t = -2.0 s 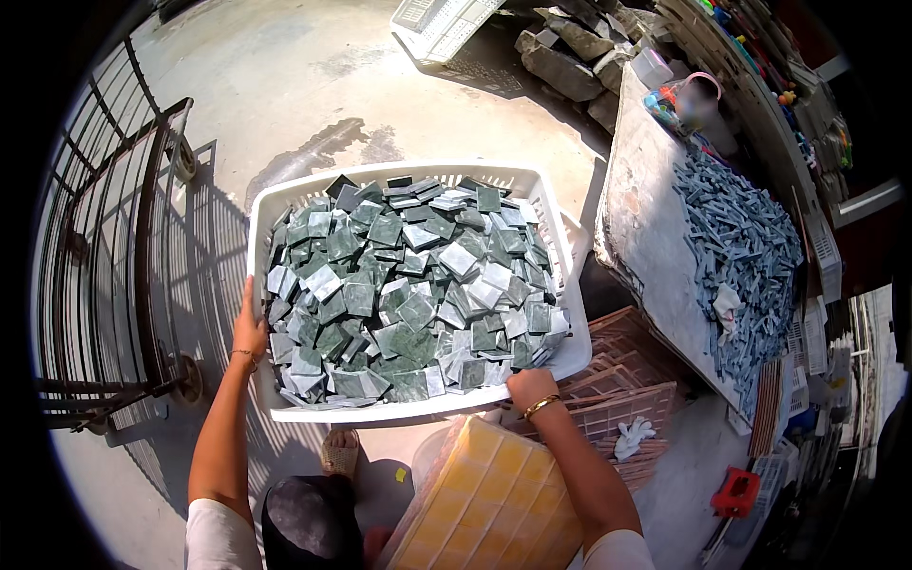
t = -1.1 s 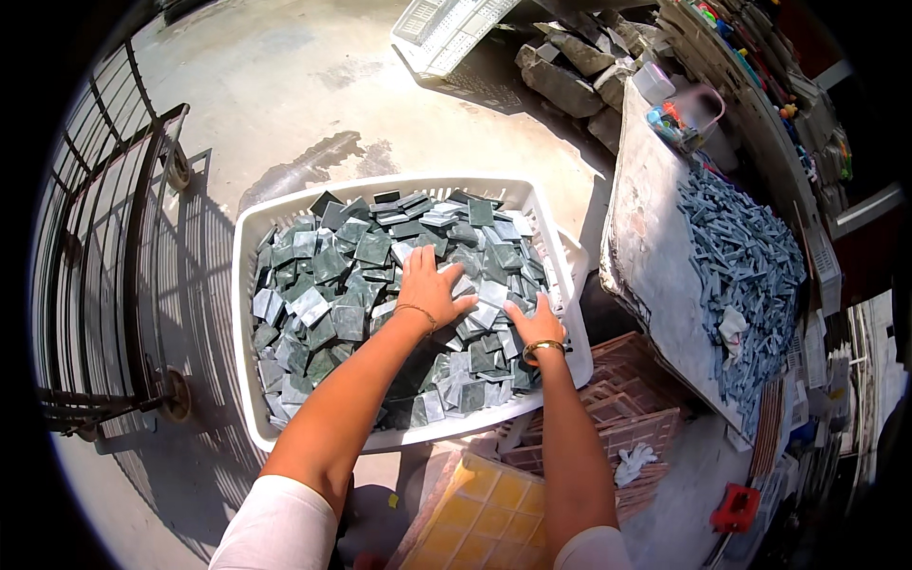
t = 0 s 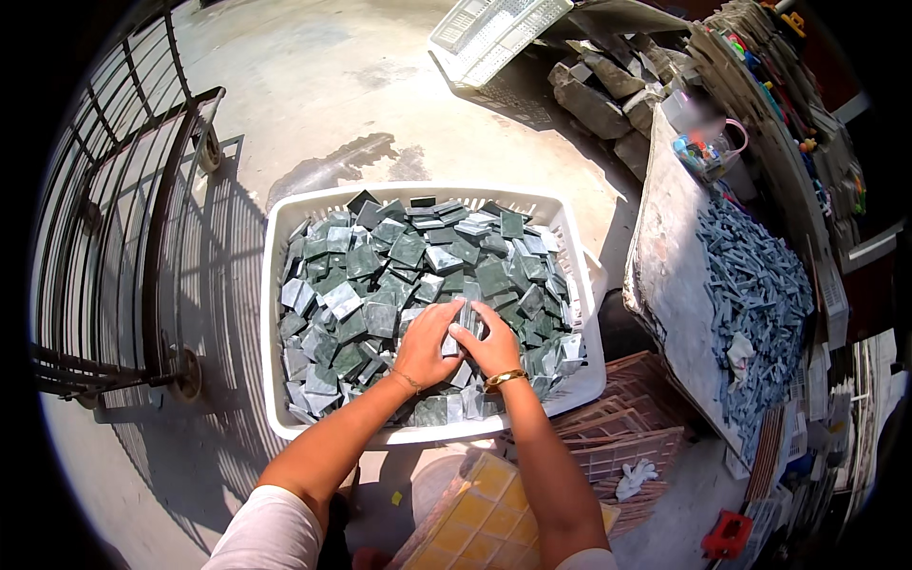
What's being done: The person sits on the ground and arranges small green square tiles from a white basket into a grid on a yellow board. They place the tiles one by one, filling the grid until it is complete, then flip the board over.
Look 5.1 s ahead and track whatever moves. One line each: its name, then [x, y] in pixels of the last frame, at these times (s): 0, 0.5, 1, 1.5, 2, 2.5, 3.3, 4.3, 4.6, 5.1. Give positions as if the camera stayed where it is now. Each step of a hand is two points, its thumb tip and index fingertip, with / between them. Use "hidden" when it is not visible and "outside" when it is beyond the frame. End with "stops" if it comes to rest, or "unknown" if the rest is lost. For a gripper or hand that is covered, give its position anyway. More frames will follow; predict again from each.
handful of green tiles: [463, 323] [445, 328] [438, 331] [556, 452] [512, 545] [512, 545] [512, 545] [512, 545] hidden hidden
handful of green tiles: hidden hidden hidden hidden hidden [495, 371] [487, 376] [506, 371] [543, 557] [525, 568]
left hand: [459, 349]/[462, 302] [453, 366]/[440, 305] [450, 355]/[439, 305] [557, 474]/[563, 416] [504, 428]/[509, 377] [475, 396]/[476, 345] [485, 386]/[491, 347] [494, 379]/[516, 333] [533, 556]/[555, 518] [486, 541]/[498, 518]
right hand: [453, 329]/[474, 304] [433, 332]/[455, 312] [434, 318]/[437, 313] [567, 422]/[554, 423] [534, 477]/[554, 451] [488, 399]/[528, 358] [476, 418]/[512, 350] [498, 420]/[538, 332] outside/[574, 514] [556, 554]/[572, 527]

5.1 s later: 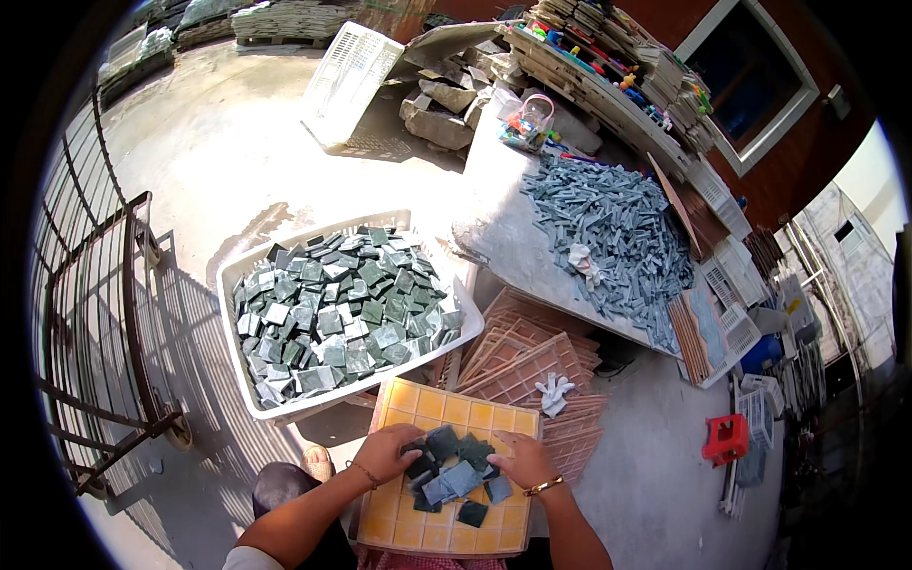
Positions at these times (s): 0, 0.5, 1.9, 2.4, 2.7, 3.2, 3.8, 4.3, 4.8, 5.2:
yellow grid board: [450, 470] [447, 472] [440, 452] [444, 468] [448, 475] stops
handful of green tiles: [453, 465] [442, 449] [442, 449] [449, 465] [448, 471] [449, 470] [453, 473] [451, 463] stops
green square tile: hidden hidden [433, 397] [484, 447] hidden hidden hidden hidden hidden hidden
dark green square tile: hidden hidden hidden hidden hidden hidden hidden [379, 471] [385, 478] [367, 519]
green square tile: hidden hidden hidden hidden hidden hidden hidden [488, 512] [535, 511] [520, 529]
left hand: [419, 456]/[422, 435] [388, 461]/[392, 437] [385, 453]/[389, 428] [411, 454]/[412, 429] [425, 496]/[440, 460] [414, 503]/[404, 461] [408, 484]/[429, 469] [386, 489]/[390, 465] [390, 496]/[389, 469] [373, 539]/[372, 510]
right hand: [487, 459]/[493, 435] [441, 401]/[433, 396] [438, 392]/[426, 390] [494, 457]/[481, 434] [442, 501]/[455, 462] [448, 501]/[481, 474] [476, 505]/[490, 490] [464, 516]/[486, 490] [517, 509]/[529, 486] [524, 515]/[515, 514]

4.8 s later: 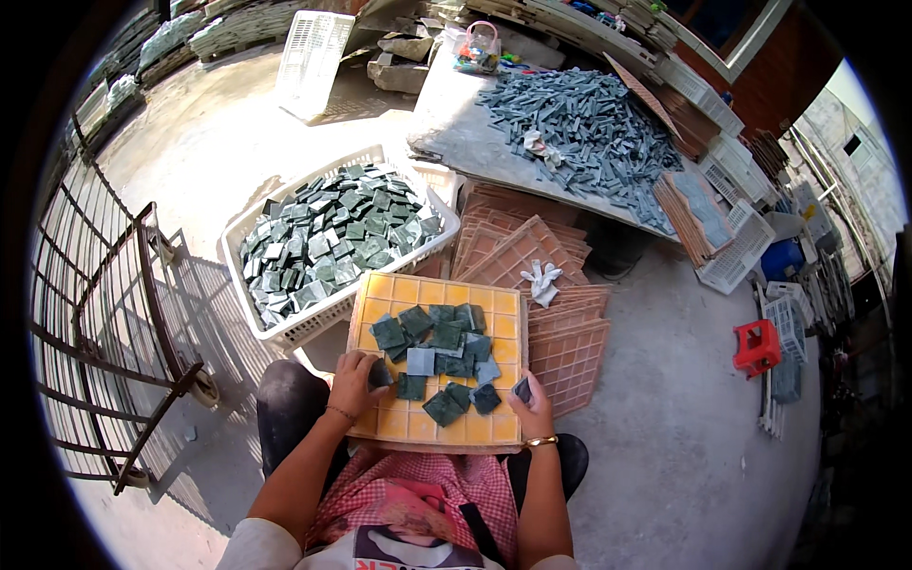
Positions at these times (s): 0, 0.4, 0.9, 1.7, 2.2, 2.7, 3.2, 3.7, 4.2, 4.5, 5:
dark green square tile: [378, 373] [363, 418] stops
green square tile: [523, 390] [511, 414] [511, 418] [503, 428] stops
green square tile: hidden hidden hidden [444, 408] [443, 407] [459, 407] [454, 405] [490, 399] [442, 425] [428, 425] [424, 425]
dark green square tile: hidden hidden hidden hidden hidden hidden [434, 412] [410, 415] [383, 417] [382, 421] [403, 434]
left hand: [381, 389]/[376, 359] [367, 436]/[363, 402] [363, 432]/[361, 398] [359, 433]/[363, 405] [353, 409]/[355, 400] [358, 432]/[367, 405] [367, 428]/[370, 403] [448, 414]/[440, 383] [383, 433]/[382, 397] [382, 439]/[382, 401] [396, 452]/[395, 412]
right hand: [509, 395]/[522, 372] [519, 403]/[512, 405] [509, 438]/[516, 417] [499, 431]/[509, 407] [438, 427]/[454, 394] [453, 421]/[471, 396] [447, 423]/[460, 393] [510, 394]/[473, 402] [441, 440]/[447, 409] [430, 444]/[435, 414] [413, 454]/[414, 417]

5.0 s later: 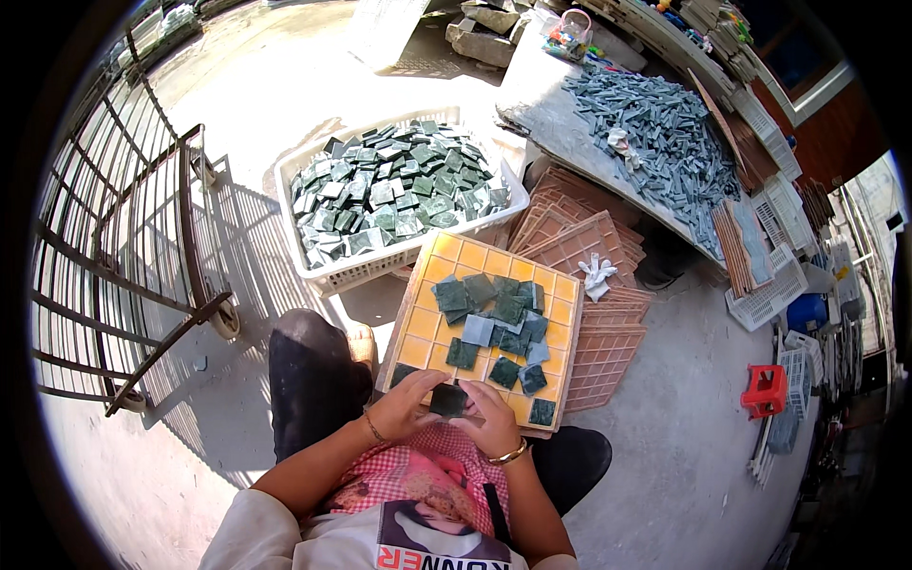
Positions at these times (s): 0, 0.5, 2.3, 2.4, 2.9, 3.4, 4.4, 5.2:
dark green square tile: [447, 400] [455, 411] [513, 409] [502, 407] [487, 402] stops
green square tile: [462, 353] [462, 353] [462, 353] [462, 353] [462, 353] [462, 353] [437, 386] [439, 386]
green square tile: [504, 372] [504, 372] [504, 372] [504, 372] [504, 372] [503, 371] [521, 411] [516, 405]
left hand: [435, 417]/[447, 377] [444, 424]/[449, 372] [394, 361]/[400, 359] [409, 373]/[413, 370] [457, 408]/[465, 382] [444, 389]/[453, 361] [423, 401]/[430, 370] [429, 403]/[437, 376]
right hand: [452, 423]/[463, 385] [458, 430]/[476, 396] [512, 425]/[525, 396] [505, 425]/[517, 396] [486, 420]/[492, 398] [500, 389]/[514, 358] [519, 428]/[527, 400] [512, 421]/[521, 402]

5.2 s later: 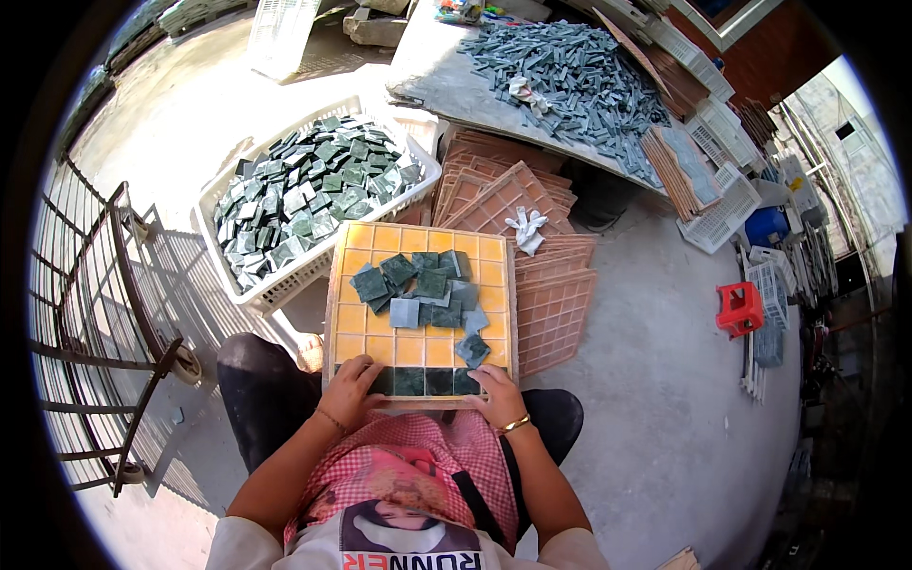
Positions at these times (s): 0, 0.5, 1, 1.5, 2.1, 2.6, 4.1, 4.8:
green square tile: [472, 349] [471, 349] [481, 350] [500, 347] [493, 348] stops
green square tile: hidden hidden hidden [431, 353] [466, 353] stops
left hand: [380, 399]/[379, 369] [443, 421]/[454, 397] [478, 362]/[470, 326] [426, 370]/[426, 340] [456, 373]/[462, 337] [455, 371]/[458, 341] [341, 359]/[340, 351] [351, 363]/[351, 356]
right hand: [470, 397]/[474, 375] [469, 370]/[483, 340] [486, 358]/[479, 348] [503, 342]/[501, 332] [495, 354]/[492, 337] [503, 352]/[495, 333] [474, 368]/[479, 357] [466, 366]/[467, 344]

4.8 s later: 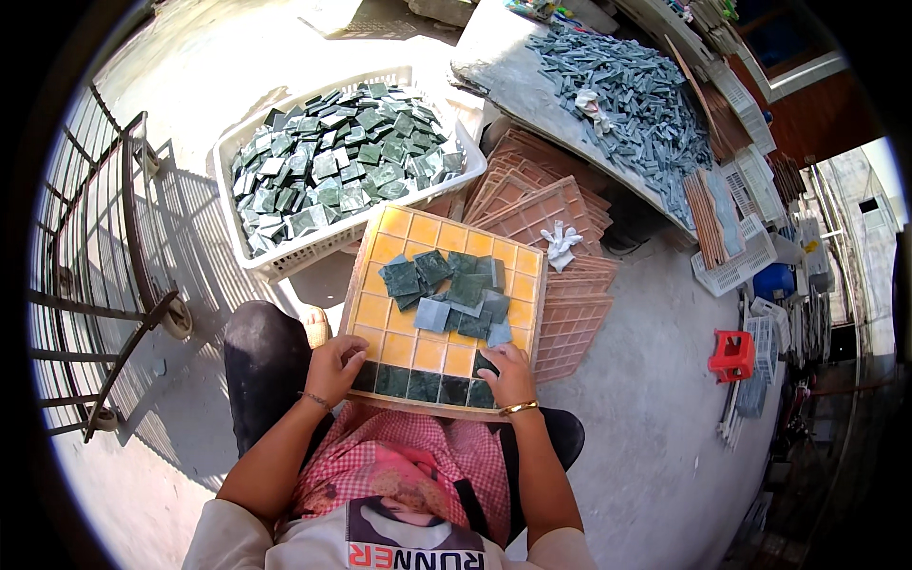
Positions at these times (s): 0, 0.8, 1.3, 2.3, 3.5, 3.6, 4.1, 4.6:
green square tile with pale back: [432, 315] [432, 315] [432, 315] [421, 353] [430, 355] stops
green square tile: hidden [429, 266] [429, 266] [429, 266] [424, 266] [424, 268] [374, 343] [372, 344]
left hand: [362, 355]/[362, 346] [240, 524]/[240, 526] [260, 483]/[261, 486] [263, 483]/[265, 485] [266, 482]/[268, 482] [266, 483]/[268, 483] [266, 486]/[269, 487] [273, 517]/[270, 518]
right hand: [478, 374]/[484, 352] [434, 378]/[444, 349] [479, 369]/[479, 362] [428, 366]/[427, 336] [408, 297]/[406, 261] [412, 297]/[410, 261] [377, 357]/[378, 326] [392, 292]/[413, 260]

